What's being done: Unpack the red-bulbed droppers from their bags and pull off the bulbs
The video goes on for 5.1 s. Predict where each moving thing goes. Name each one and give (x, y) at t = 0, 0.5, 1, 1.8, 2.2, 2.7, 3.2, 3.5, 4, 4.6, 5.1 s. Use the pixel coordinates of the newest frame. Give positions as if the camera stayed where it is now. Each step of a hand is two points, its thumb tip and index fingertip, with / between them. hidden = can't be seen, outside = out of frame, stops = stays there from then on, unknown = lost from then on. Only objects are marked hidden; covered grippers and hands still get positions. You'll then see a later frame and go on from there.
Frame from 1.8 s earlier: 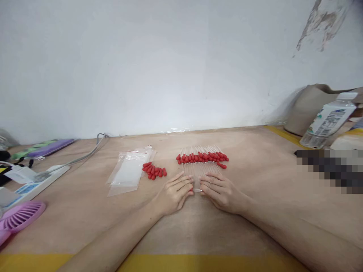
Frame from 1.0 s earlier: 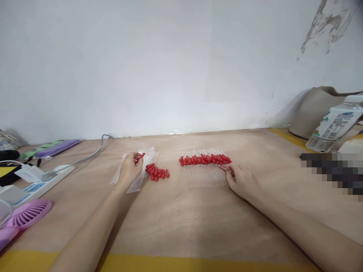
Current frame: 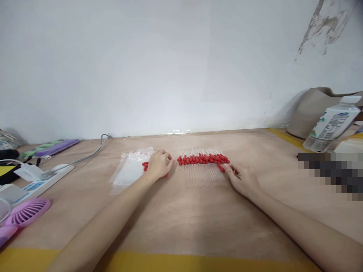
red rubber bulb: (179, 159) (177, 155) (186, 185) (189, 189) (190, 192) (163, 166) (145, 159) hidden hidden hidden hidden
clear glass dropper tube: hidden (180, 147) (200, 185) (197, 190) (198, 191) (206, 174) (212, 172) hidden hidden hidden hidden
red rubber bulb: hidden hidden (180, 162) (180, 162) (180, 162) (180, 162) (180, 162) (180, 162) (180, 162) (174, 166) (191, 185)
clear glass dropper tube: hidden hidden hidden hidden hidden hidden hidden hidden hidden (183, 158) (202, 185)
left hand: (173, 159)/(171, 161) (175, 157)/(173, 161) (182, 187)/(184, 184) (193, 192)/(197, 189) (192, 193)/(195, 191) (163, 168)/(166, 165) (145, 157)/(145, 155) (145, 156)/(144, 156) (182, 165)/(178, 164) (172, 170)/(173, 167) (189, 189)/(193, 179)
right hand: (226, 166)/(225, 171) (227, 165)/(226, 168) (204, 190)/(199, 180) (202, 191)/(197, 191) (205, 193)/(200, 192) (214, 176)/(210, 171) (214, 172)/(211, 174) (207, 178)/(207, 175) (209, 179)/(211, 173) (213, 178)/(210, 165) (206, 187)/(203, 186)

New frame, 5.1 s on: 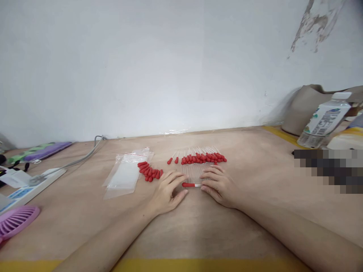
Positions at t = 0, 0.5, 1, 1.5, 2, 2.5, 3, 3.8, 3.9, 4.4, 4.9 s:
red rubber bulb: (188, 185) (190, 189) (193, 192) (191, 193) (191, 195) (156, 160) (142, 157) hidden hidden hidden hidden
clear glass dropper tube: (199, 185) (196, 189) (198, 192) (197, 194) (199, 194) (210, 167) (212, 170) hidden hidden hidden hidden
red rubber bulb: (170, 161) (170, 161) (170, 161) (170, 161) (170, 161) (170, 161) (170, 161) (170, 161) (170, 161) (165, 154) (188, 184)
clear glass dropper tube: (175, 153) (175, 153) (175, 153) (175, 153) (175, 153) (175, 153) (175, 153) (175, 153) (175, 153) (173, 144) (199, 184)
left hand: (186, 190)/(190, 179) (192, 193)/(196, 188) (192, 195)/(196, 194) (191, 196)/(195, 196) (191, 198)/(195, 196) (155, 165)/(158, 160) (143, 159)/(140, 157) (153, 161)/(153, 163) (160, 161)/(158, 161) (166, 158)/(164, 160) (186, 188)/(187, 185)
right hand: (203, 187)/(201, 186) (198, 191)/(195, 190) (200, 195)/(199, 196) (202, 196)/(199, 193) (207, 196)/(202, 194) (217, 169)/(212, 165) (214, 170)/(211, 171) (216, 168)/(217, 173) (217, 168)/(219, 173) (219, 168)/(217, 164) (205, 186)/(202, 182)

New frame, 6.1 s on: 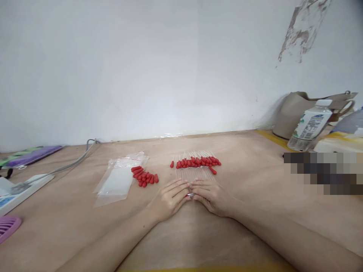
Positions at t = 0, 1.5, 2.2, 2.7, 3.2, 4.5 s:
red rubber bulb: (187, 195) (135, 169) (133, 170) hidden hidden hidden
clear glass dropper tube: (174, 156) (174, 156) (174, 156) (174, 156) (174, 156) (188, 194)
left hand: (189, 198)/(192, 192) (138, 170)/(140, 167) (141, 171)/(138, 171) (139, 168)/(138, 170) (174, 164)/(169, 167) (183, 197)/(188, 191)
right hand: (195, 198)/(189, 194) (207, 191)/(207, 176) (207, 188)/(205, 169) (208, 187)/(205, 173) (209, 187)/(208, 178) (192, 197)/(187, 192)

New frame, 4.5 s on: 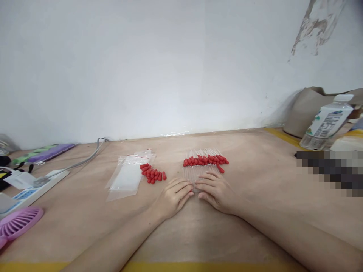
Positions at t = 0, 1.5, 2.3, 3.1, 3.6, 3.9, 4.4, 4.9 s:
clear glass dropper tube: (196, 190) (211, 170) hidden hidden hidden hidden hidden hidden
red rubber bulb: hidden hidden hidden hidden (190, 157) (186, 182) (190, 187) (193, 194)
clear glass dropper tube: hidden hidden hidden hidden (194, 145) (201, 181) (199, 191) (198, 193)
left hand: (191, 194)/(196, 188) (153, 169)/(153, 162) (163, 176)/(163, 173) (205, 159)/(198, 158) (187, 160)/(187, 162) (181, 184)/(183, 182) (194, 194)/(198, 184) (193, 196)/(197, 191)
right hand: (200, 194)/(195, 189) (213, 171)/(210, 173) (206, 185)/(206, 176) (216, 172)/(215, 172) (217, 173)/(214, 166) (208, 187)/(204, 170) (202, 191)/(197, 188) (202, 194)/(198, 194)

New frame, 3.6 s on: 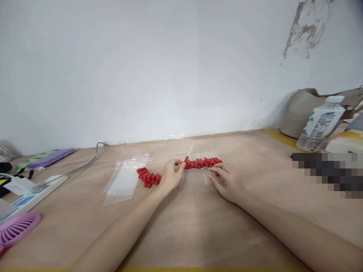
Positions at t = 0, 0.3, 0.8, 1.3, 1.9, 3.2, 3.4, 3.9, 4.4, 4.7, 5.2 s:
red rubber bulb: (186, 160) (182, 185) (185, 191) (188, 197) (187, 199) (141, 162) (137, 164) (143, 168) (133, 165) hidden hidden
clear glass dropper tube: (190, 149) (197, 184) (195, 195) (193, 197) (193, 198) (204, 172) (205, 180) hidden hidden hidden hidden
left hand: (184, 163)/(183, 165) (176, 188)/(179, 186) (189, 198)/(193, 188) (188, 199)/(192, 194) (187, 201)/(192, 198) (140, 166)/(143, 160) (137, 166)/(136, 161) (145, 169)/(142, 170) (140, 165)/(139, 167) (175, 169)/(173, 169) (182, 163)/(178, 166)
right hand: (212, 176)/(209, 169) (203, 190)/(199, 173) (197, 195)/(192, 192) (197, 197)/(193, 197) (198, 201)/(196, 201) (206, 175)/(203, 175) (202, 182)/(201, 178) (197, 194)/(198, 180) (201, 194)/(202, 176) (208, 189)/(208, 175) (208, 189)/(209, 175)

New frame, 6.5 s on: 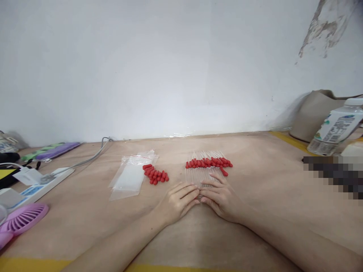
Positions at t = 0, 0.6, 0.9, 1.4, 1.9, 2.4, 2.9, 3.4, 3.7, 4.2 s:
red rubber bulb: (192, 195) (194, 199) (188, 200) (143, 159) (148, 164) hidden hidden hidden hidden hidden
clear glass dropper tube: (201, 196) (202, 200) (202, 200) (209, 171) (211, 180) hidden hidden hidden hidden hidden
glass dropper with red bulb: hidden hidden hidden hidden hidden hidden (187, 164) (191, 160) (188, 160) (193, 189)
left hand: (197, 201)/(202, 192) (196, 203)/(198, 197) (188, 200)/(189, 196) (143, 162)/(145, 156) (148, 165)/(147, 164) (139, 161)/(139, 161) (181, 166)/(179, 168) (191, 161)/(189, 164) (184, 166)/(184, 167) (183, 192)/(186, 186)
right hand: (204, 197)/(197, 195) (207, 201)/(204, 201) (212, 199)/(207, 197) (214, 176)/(210, 177) (209, 181)/(207, 181) (204, 194)/(206, 177) (212, 186)/(211, 178) (215, 181)/(213, 176) (215, 181)/(213, 173) (202, 192)/(199, 189)

